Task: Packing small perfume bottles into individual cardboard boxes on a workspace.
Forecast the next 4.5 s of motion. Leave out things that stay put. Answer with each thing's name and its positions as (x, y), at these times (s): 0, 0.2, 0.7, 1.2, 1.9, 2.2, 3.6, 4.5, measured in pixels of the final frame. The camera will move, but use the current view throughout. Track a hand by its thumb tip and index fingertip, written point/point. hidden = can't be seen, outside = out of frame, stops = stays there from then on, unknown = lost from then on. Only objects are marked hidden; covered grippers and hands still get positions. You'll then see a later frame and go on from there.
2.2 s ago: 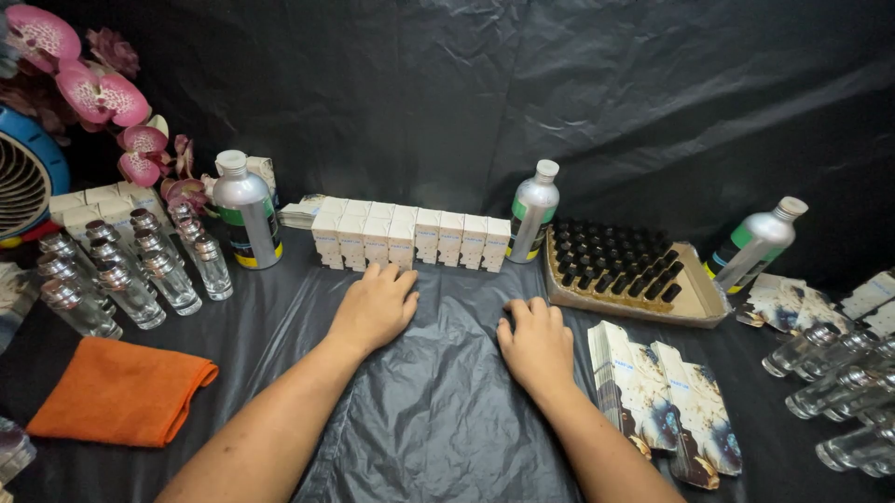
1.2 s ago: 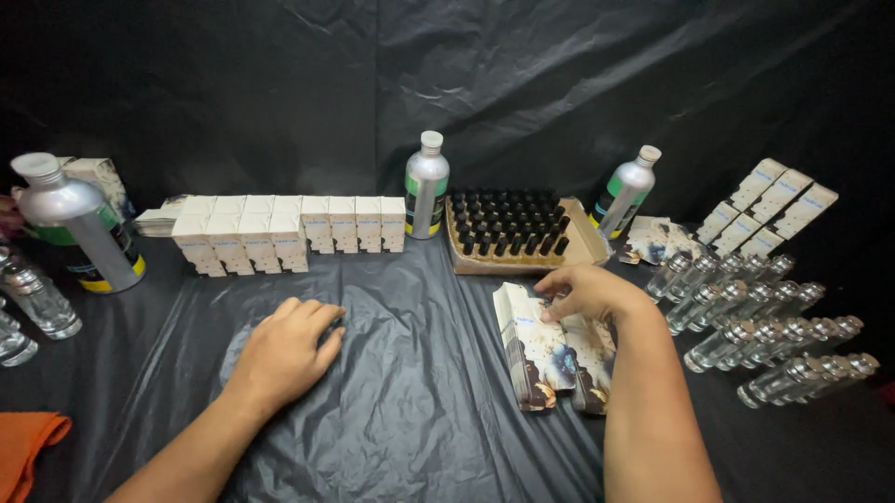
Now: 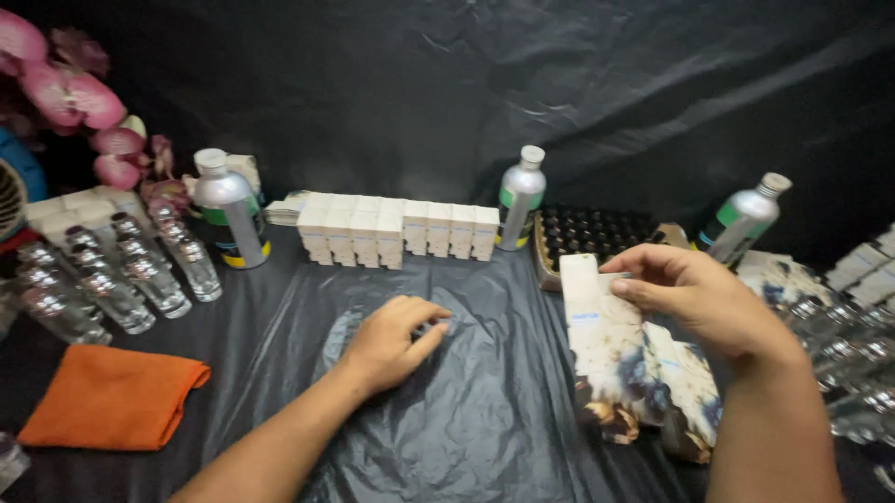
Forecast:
small printed cardboard perfume box: (604, 342) (511, 313) (442, 350) (447, 339) (468, 304) (466, 292) (458, 291) (469, 304)
left hand: (443, 329)/(446, 320) (452, 322)/(465, 317) (451, 322)/(452, 292) (479, 375)/(444, 281) (461, 345)/(463, 337) (454, 335)/(458, 328) (455, 337)/(462, 330) (465, 350)/(466, 350)
right hand: (610, 288)/(600, 278) (533, 277)/(529, 264) (454, 299)/(460, 302) (459, 297)/(465, 306) (481, 283)/(490, 272) (466, 297)/(473, 269) (456, 310)/(451, 302) (475, 298)/(474, 288)

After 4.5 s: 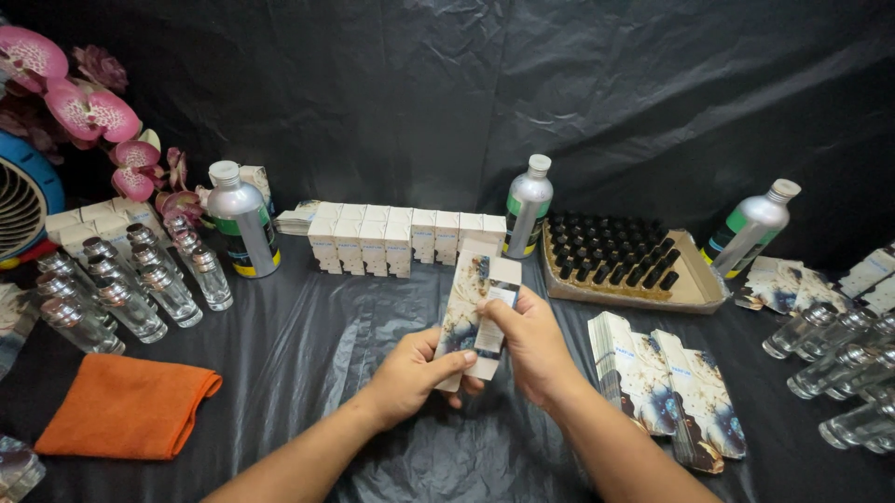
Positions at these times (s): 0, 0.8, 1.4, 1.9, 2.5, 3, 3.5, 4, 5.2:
small printed cardboard perfume box: (477, 310) (476, 308) (441, 287) (438, 317) (440, 324) (438, 328) (438, 330) (434, 342) (434, 339)
left hand: (472, 357)/(474, 356) (470, 352)/(476, 351) (410, 292)/(403, 282) (444, 327)/(437, 318) (449, 337)/(443, 327) (440, 322)/(436, 316) (448, 335)/(440, 327) (423, 313)/(419, 312) (430, 313)/(425, 312)
right hand: (482, 305)/(482, 295) (478, 306)/(476, 295) (476, 294)/(493, 261) (445, 342)/(446, 333) (439, 350)/(436, 332) (437, 352)/(437, 339) (439, 356)/(435, 338) (434, 373)/(429, 355) (436, 369)/(428, 348)

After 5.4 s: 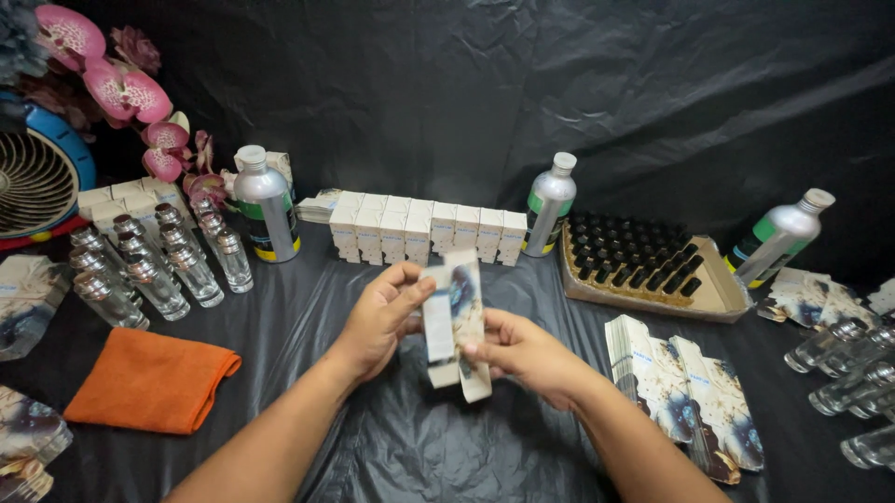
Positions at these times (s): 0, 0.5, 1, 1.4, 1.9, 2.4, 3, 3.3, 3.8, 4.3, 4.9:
small printed cardboard perfume box: (456, 324) (467, 325) (475, 338) (483, 358) (493, 374) stops
left hand: (437, 283)/(437, 286) (457, 315)/(446, 294) (471, 336)/(461, 279) (484, 351)/(489, 311) (490, 368)/(497, 331) stops
right hand: (458, 350)/(449, 328) (495, 324)/(473, 314) (485, 304)/(479, 281) (511, 286)/(504, 263) (488, 304)/(493, 297) (491, 305)/(494, 295) (492, 301)/(496, 294) (489, 305)/(494, 296) (499, 292)/(494, 283) (496, 298)/(495, 291) (488, 306)/(490, 296)

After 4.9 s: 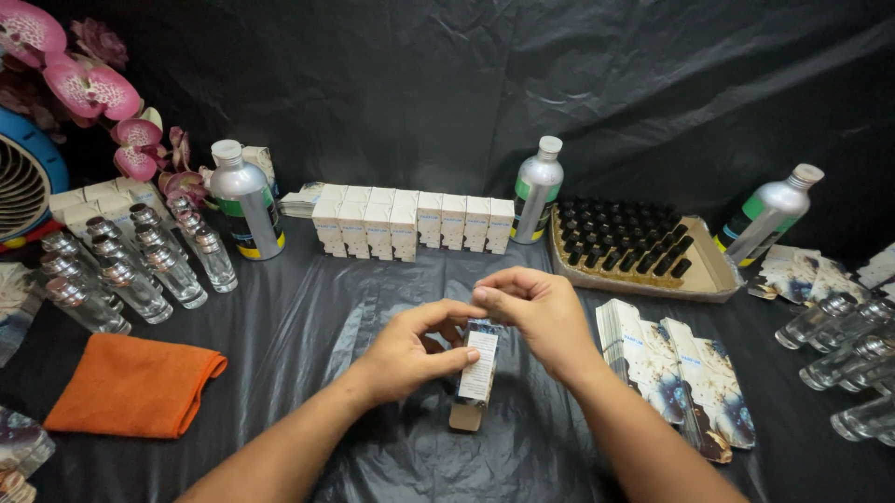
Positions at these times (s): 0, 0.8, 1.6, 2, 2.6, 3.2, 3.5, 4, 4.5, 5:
small printed cardboard perfume box: (477, 363) (473, 360) (469, 347) (464, 341) (473, 309) (471, 317) (470, 317) (470, 325) (486, 352) (485, 351)
left hand: (475, 355)/(481, 316) (470, 352)/(476, 312) (463, 336)/(461, 295) (459, 321)/(465, 286) (452, 346)/(448, 279) (470, 355)/(445, 257) (471, 357)/(448, 257) (470, 355)/(467, 278) (481, 376)/(489, 313) (481, 374)/(487, 310)
right hand: (475, 296)/(477, 286) (482, 288)/(480, 276) (482, 293)/(473, 289) (471, 309)/(463, 278) (473, 309)/(511, 219) (471, 311)/(491, 249) (472, 312)/(488, 252) (473, 319)/(480, 278) (482, 290)/(480, 276) (492, 283)/(488, 274)

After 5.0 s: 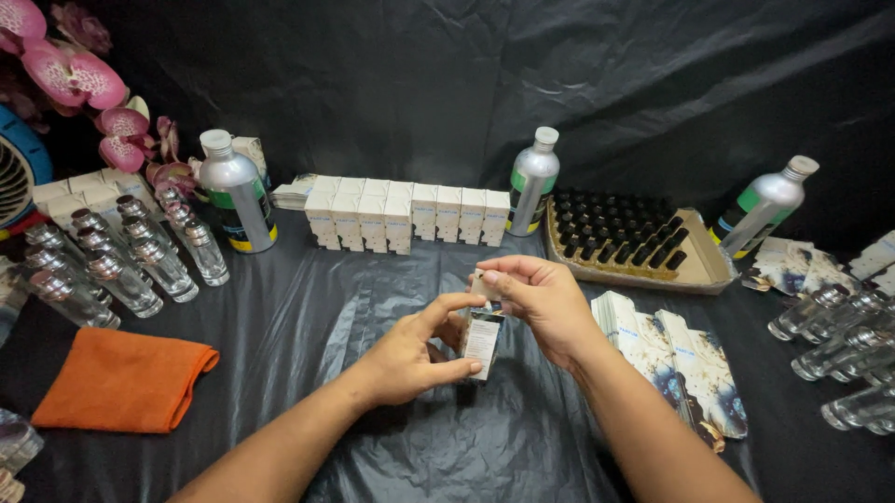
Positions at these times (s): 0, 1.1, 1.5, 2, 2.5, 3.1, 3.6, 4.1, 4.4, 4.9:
small printed cardboard perfume box: (480, 344) (478, 345) (480, 348) (480, 349) (478, 348) (473, 345) (465, 328) (460, 335) (461, 327) (458, 320)
left hand: (475, 367)/(482, 302) (475, 368)/(482, 301) (475, 371)/(482, 305) (474, 369)/(482, 306) (472, 370)/(481, 306) (469, 364)/(475, 302) (463, 352)/(463, 288) (459, 364)/(459, 284) (457, 350)/(443, 261) (457, 341)/(445, 278)
right hand: (487, 275)/(482, 266) (485, 277)/(481, 265) (474, 286)/(474, 269) (474, 281)/(476, 268) (475, 280)/(475, 266) (481, 274)/(472, 261) (468, 300)/(475, 245) (459, 304)/(464, 245) (477, 280)/(479, 238) (634, 216)/(638, 198)

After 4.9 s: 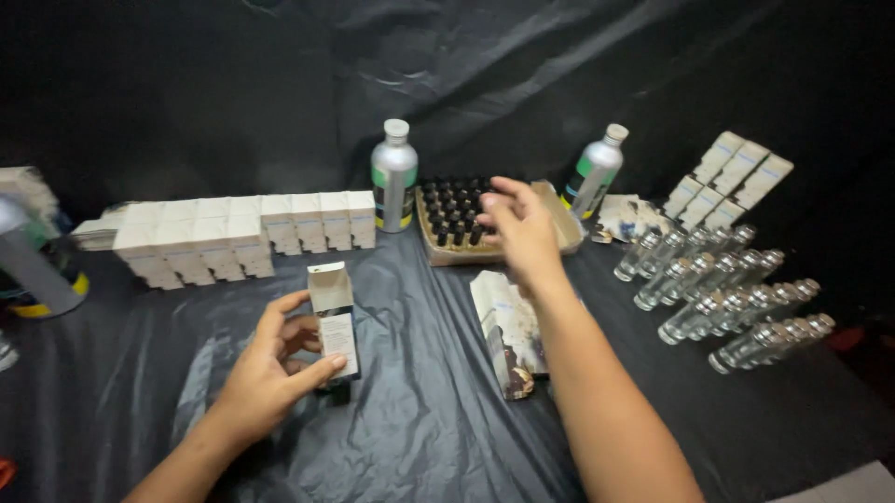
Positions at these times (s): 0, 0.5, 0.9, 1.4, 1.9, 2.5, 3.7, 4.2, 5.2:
small printed cardboard perfume box: (337, 340) (334, 336) (340, 331) (341, 340) (337, 340) (324, 331) (328, 340) (302, 312) (277, 305)
small perfume bottle with black cap: hidden (538, 209) (538, 175) (339, 283) (326, 307) hidden hidden hidden hidden
left hand: (339, 362)/(315, 297) (336, 357)/(313, 292) (338, 355)/(319, 302) (343, 364)/(329, 307) (339, 360)/(328, 309) (325, 353)/(299, 270) (329, 355)/(304, 288) (310, 329)/(275, 271) (261, 319)/(271, 294)
right hand: (490, 200)/(493, 182) (535, 199)/(536, 196) (538, 160)/(540, 147) (348, 259)/(345, 228) (316, 305)/(318, 285) (321, 320)/(317, 290) (330, 306)/(318, 297) (290, 377)/(318, 299) (392, 299)/(379, 281)

